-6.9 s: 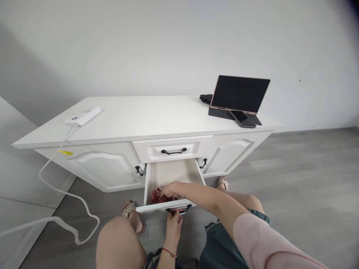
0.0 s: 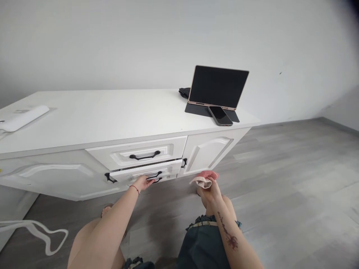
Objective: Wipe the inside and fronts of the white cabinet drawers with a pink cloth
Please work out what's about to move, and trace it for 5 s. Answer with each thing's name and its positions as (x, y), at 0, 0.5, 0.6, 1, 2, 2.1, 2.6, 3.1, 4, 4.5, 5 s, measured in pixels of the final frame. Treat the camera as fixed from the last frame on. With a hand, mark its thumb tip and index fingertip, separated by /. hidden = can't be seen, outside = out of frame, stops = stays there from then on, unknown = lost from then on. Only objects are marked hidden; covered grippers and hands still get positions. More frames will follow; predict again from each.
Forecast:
pink patterned cloth: (205, 179) (200, 177) (199, 180) (192, 193) (158, 261) (161, 268) outside outside outside (146, 266) (167, 243)
left hand: (149, 177)/(150, 176) (149, 173)/(150, 172) (148, 173)/(150, 172) (161, 191)/(160, 189) (151, 266)/(147, 231) outside/(146, 235) outside/(139, 255) outside/(141, 260) (119, 268)/(122, 234) outside/(127, 240) (132, 242)/(129, 236)

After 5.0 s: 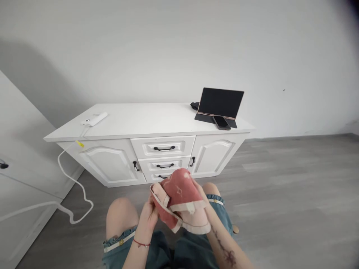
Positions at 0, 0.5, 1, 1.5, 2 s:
pink patterned cloth: (179, 199) (192, 184) (181, 184) (180, 189) (183, 185)
left hand: (158, 195)/(156, 189) (165, 194)/(163, 184) (175, 181)/(176, 180) (174, 184)/(173, 180) (168, 177)/(167, 174)

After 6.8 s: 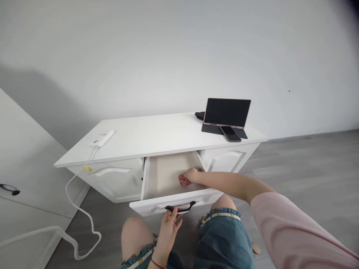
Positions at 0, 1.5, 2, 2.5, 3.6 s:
pink patterned cloth: hidden hidden (184, 175) (233, 205) (139, 197)
white drawer with black handle: (177, 191) (176, 190) (178, 193) (176, 186) (177, 182)
left hand: (176, 209)/(174, 214) (176, 209)/(173, 214) (178, 209)/(175, 211) (176, 201)/(173, 207) unknown

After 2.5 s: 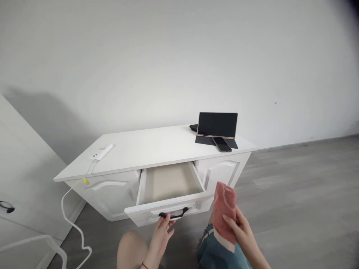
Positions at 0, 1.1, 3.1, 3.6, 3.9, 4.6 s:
pink patterned cloth: (224, 214) (134, 209) (139, 211) (205, 192) (229, 196) hidden
white drawer with black handle: (170, 197) (171, 193) (171, 193) (169, 192) (170, 191) (169, 177)
right hand: (223, 214)/(222, 206) (142, 221)/(134, 212) (151, 206)/(149, 207) (204, 194)/(204, 190) (230, 194)/(230, 193) unknown

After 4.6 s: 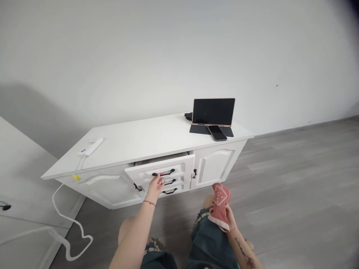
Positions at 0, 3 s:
left hand: (160, 175)/(159, 176) (165, 184)/(164, 182)

